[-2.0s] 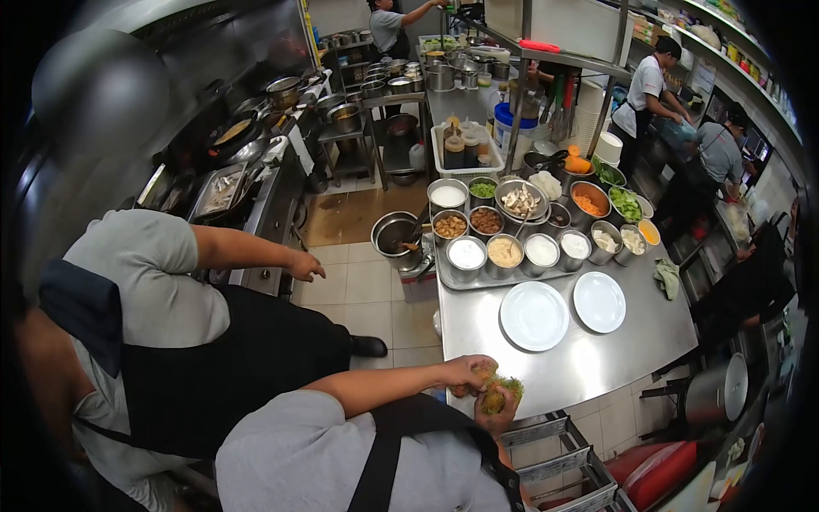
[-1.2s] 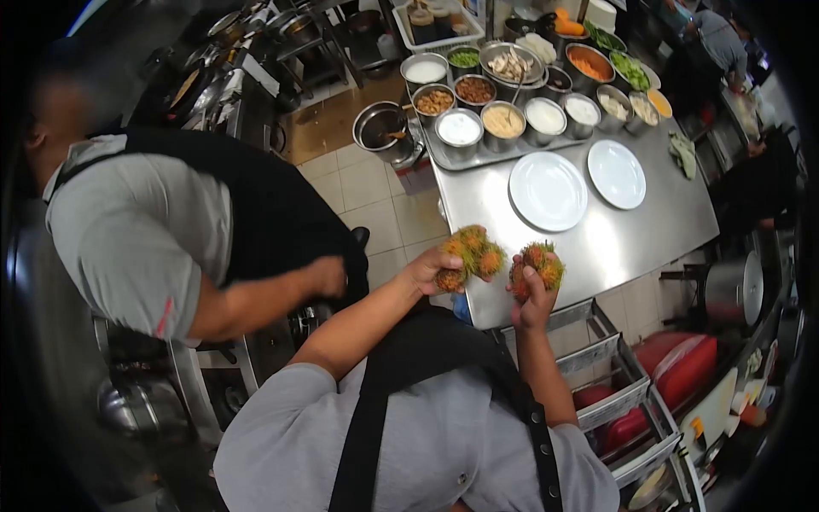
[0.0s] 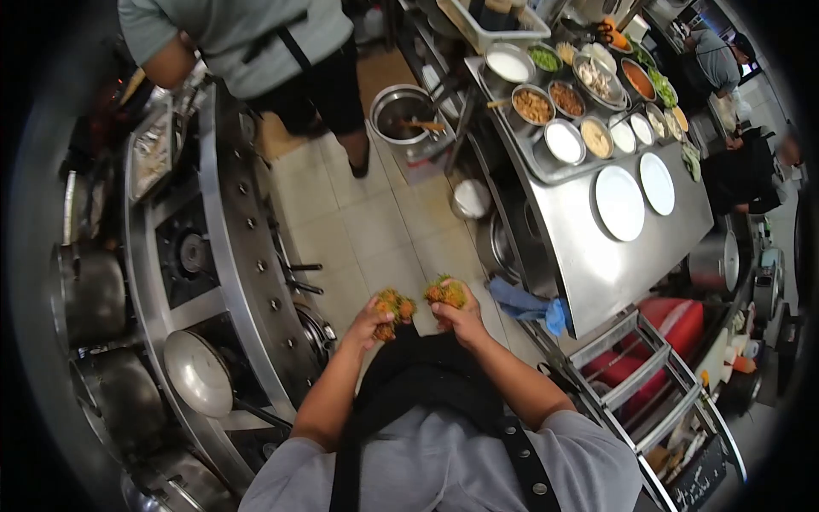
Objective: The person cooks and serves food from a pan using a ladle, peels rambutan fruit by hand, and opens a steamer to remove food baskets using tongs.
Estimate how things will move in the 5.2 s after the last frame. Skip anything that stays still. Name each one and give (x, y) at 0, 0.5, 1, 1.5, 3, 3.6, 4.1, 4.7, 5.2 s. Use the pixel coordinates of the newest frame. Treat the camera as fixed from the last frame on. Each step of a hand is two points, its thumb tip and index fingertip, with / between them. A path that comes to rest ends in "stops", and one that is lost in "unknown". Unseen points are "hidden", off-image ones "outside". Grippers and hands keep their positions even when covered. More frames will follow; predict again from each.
bunch of rambutans: (447, 294) (508, 270) (548, 242) hidden hidden hidden hidden hidden hidden
bunch of rambutans: (392, 311) (422, 329) (425, 334) (425, 336) (427, 313) (479, 264) (470, 264) (461, 272) (534, 245)
single rambutan: hidden hidden hidden hidden hidden hidden (464, 248) (461, 245) (419, 287)
left hand: (392, 316)/(397, 293) (425, 332)/(426, 316) (429, 337)/(429, 325) (427, 339)/(428, 328) (431, 319)/(426, 304) (477, 274)/(480, 244) (466, 253)/(464, 240) (461, 246)/(459, 236) (420, 286)/(420, 286)
right hand: (435, 306)/(443, 286) (499, 269)/(507, 264) (554, 239)/(553, 239) (558, 218)/(556, 217) (512, 223)/(525, 220) (488, 260)/(480, 251) (473, 257)/(476, 252) (456, 263)/(457, 258) (541, 231)/(540, 237)

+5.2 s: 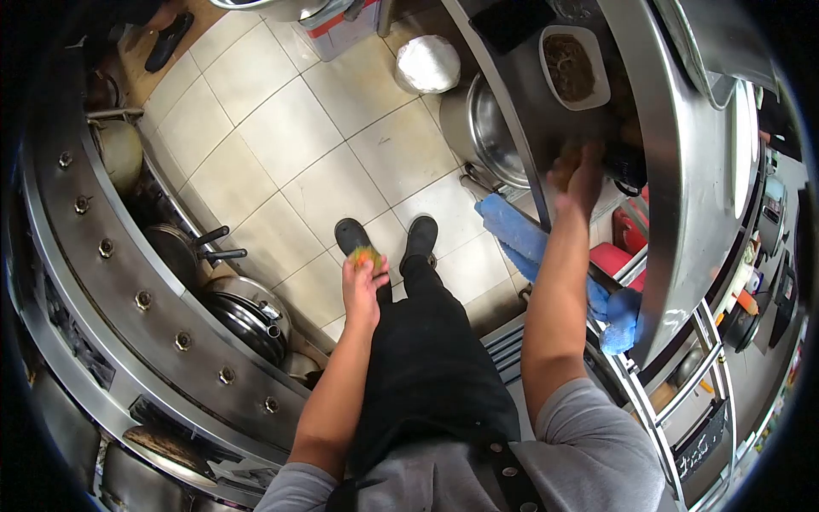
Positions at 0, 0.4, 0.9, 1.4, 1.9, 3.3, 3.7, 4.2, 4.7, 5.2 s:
single rambutan: (366, 260) (374, 319) (373, 322) (377, 332) hidden (414, 473) (399, 476) (410, 485) (401, 471) (393, 457)
left hand: (367, 260)/(367, 253) (379, 320)/(374, 313) (379, 323)/(374, 315) (379, 334)/(377, 326) (412, 394)/(407, 379) (407, 471)/(407, 465) (375, 479)/(387, 474) (380, 487)/(396, 485) (394, 479)/(405, 478) (402, 457)/(390, 451)
right hand: (586, 143)/(578, 147) (576, 136)/(596, 142) (577, 132)/(596, 133) (485, 195)/(502, 177) (423, 415)/(413, 392) (675, 350)/(695, 343) (673, 349)/(696, 344) (672, 346)/(694, 342) (672, 350)/(696, 349) (666, 348)/(693, 335)

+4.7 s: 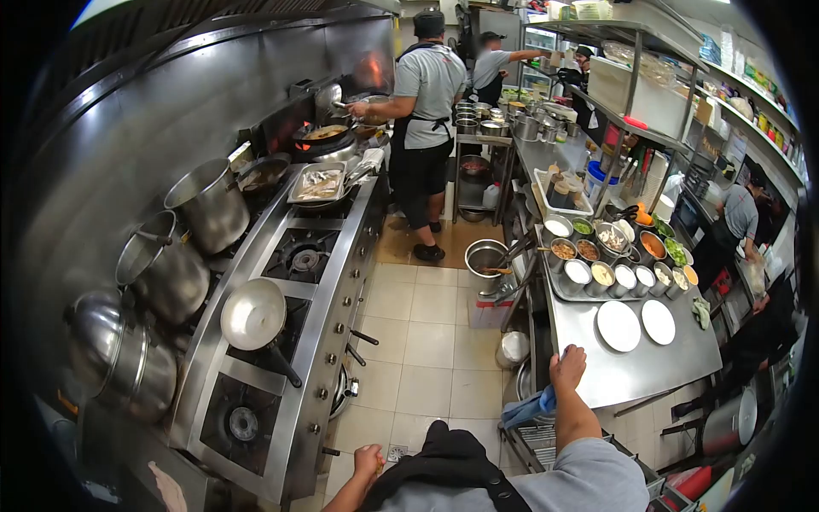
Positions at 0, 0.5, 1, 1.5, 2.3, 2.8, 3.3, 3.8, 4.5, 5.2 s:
single rambutan: (372, 460) (370, 459) hidden hidden hidden (349, 430) (310, 408) (335, 418) (376, 438) (394, 446)
left hand: (378, 443)/(379, 455) (379, 460)/(374, 453) (364, 480)/(363, 490) (363, 503)/(363, 501) (362, 487)/(361, 491) (341, 427)/(349, 424) (302, 410)/(309, 401) (330, 421)/(330, 410) (373, 434)/(373, 429) (391, 436)/(394, 433)
right hand: (558, 357)/(568, 353) (555, 356)/(566, 350) (556, 356)/(566, 351) (557, 356)/(567, 352) (559, 358)/(569, 354) (557, 356)/(566, 352) (554, 357)/(565, 350) (558, 357)/(568, 352) (559, 356)/(569, 353) (399, 439)/(401, 432)

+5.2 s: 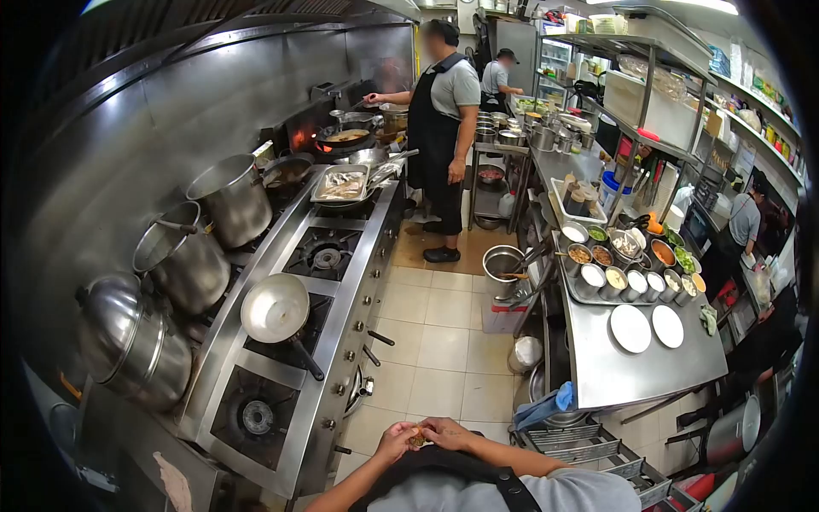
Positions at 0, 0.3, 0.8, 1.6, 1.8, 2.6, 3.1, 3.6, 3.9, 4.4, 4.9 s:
single rambutan: (416, 439) (412, 436) (408, 436) (412, 439) (411, 440) (413, 443) (378, 405) hidden hidden hidden (356, 318)
left hand: (414, 429)/(415, 427) (412, 432)/(413, 429) (412, 444)/(409, 429) (413, 442)/(409, 433) (411, 440)/(408, 434) (415, 443)/(410, 440) (375, 411)/(367, 397) (353, 485)/(344, 468) (397, 396)/(386, 384) (443, 289)/(437, 282) (368, 322)/(343, 313)
right hand: (423, 432)/(423, 426) (415, 439)/(419, 433) (413, 440)/(417, 437) (415, 441)/(415, 443) (412, 443)/(413, 441) (413, 449)/(417, 447) (386, 418)/(384, 408) (414, 461)/(386, 451) (430, 370)/(419, 367) (468, 267)/(454, 263) (377, 324)/(353, 305)

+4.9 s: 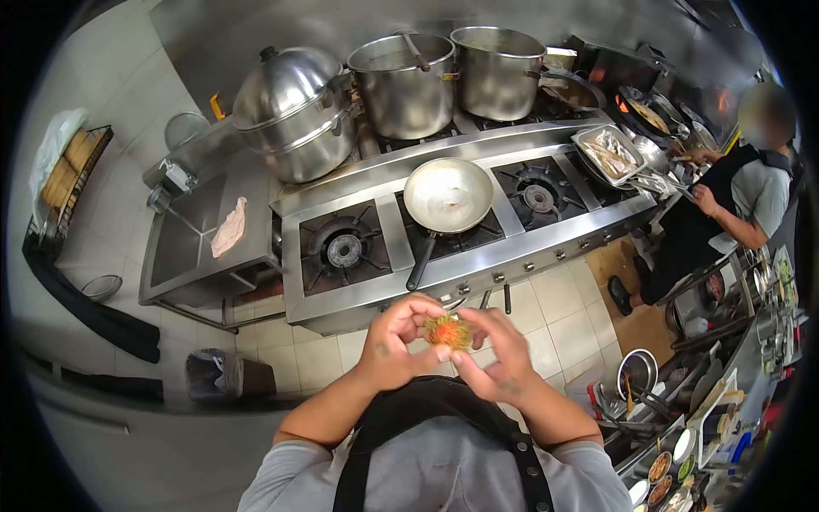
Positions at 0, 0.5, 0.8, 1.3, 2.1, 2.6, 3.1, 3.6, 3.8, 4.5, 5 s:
single rambutan: (447, 334) (408, 368) (397, 368) (400, 369) (408, 368) (411, 364) (416, 366) (422, 341) (418, 341) (401, 339) (401, 340)
left hand: (448, 352)/(441, 315) (404, 367)/(403, 358) (397, 368)/(394, 361) (402, 370)/(399, 364) (410, 369)/(406, 360) (412, 367)/(408, 358) (417, 371)/(413, 361) (423, 352)/(427, 333) (421, 353)/(422, 335) (393, 334)/(402, 325) (397, 329)/(404, 325)
right hand: (456, 361)/(459, 319) (406, 379)/(411, 367) (393, 379)/(405, 367) (397, 381)/(404, 371) (407, 378)/(410, 371) (412, 375)/(411, 366) (416, 372)/(417, 369) (428, 349)/(426, 342) (427, 349)/(425, 346) (419, 339)/(412, 338) (411, 332)/(411, 332)

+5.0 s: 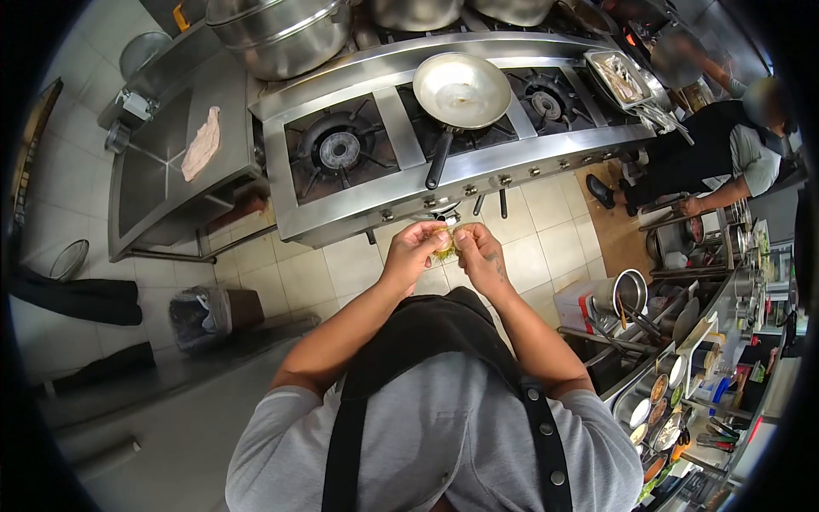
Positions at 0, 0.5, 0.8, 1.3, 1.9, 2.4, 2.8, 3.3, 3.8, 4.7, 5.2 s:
single rambutan: (444, 246) (451, 251) (455, 255) (450, 259) (467, 252) (466, 266) (474, 262) (491, 250) (470, 266) (323, 296) (183, 300)
left hand: (442, 233)/(445, 228) (438, 241)/(444, 237) (444, 245)/(450, 242) (440, 240)/(448, 240) (460, 254)/(458, 240) (472, 273)/(470, 256) (486, 278)/(482, 258) (502, 266)/(497, 251) (482, 275)/(478, 261) (324, 302)/(310, 290) (180, 313)/(179, 295)
right hand: (459, 235)/(454, 236) (457, 252)/(446, 248) (464, 255)/(455, 251) (462, 265)/(459, 252) (471, 259)/(468, 250) (470, 256)/(463, 252) (478, 253)/(470, 248) (491, 251)/(479, 241) (467, 260)/(457, 250) (327, 282)/(321, 277) (306, 267)/(300, 269)

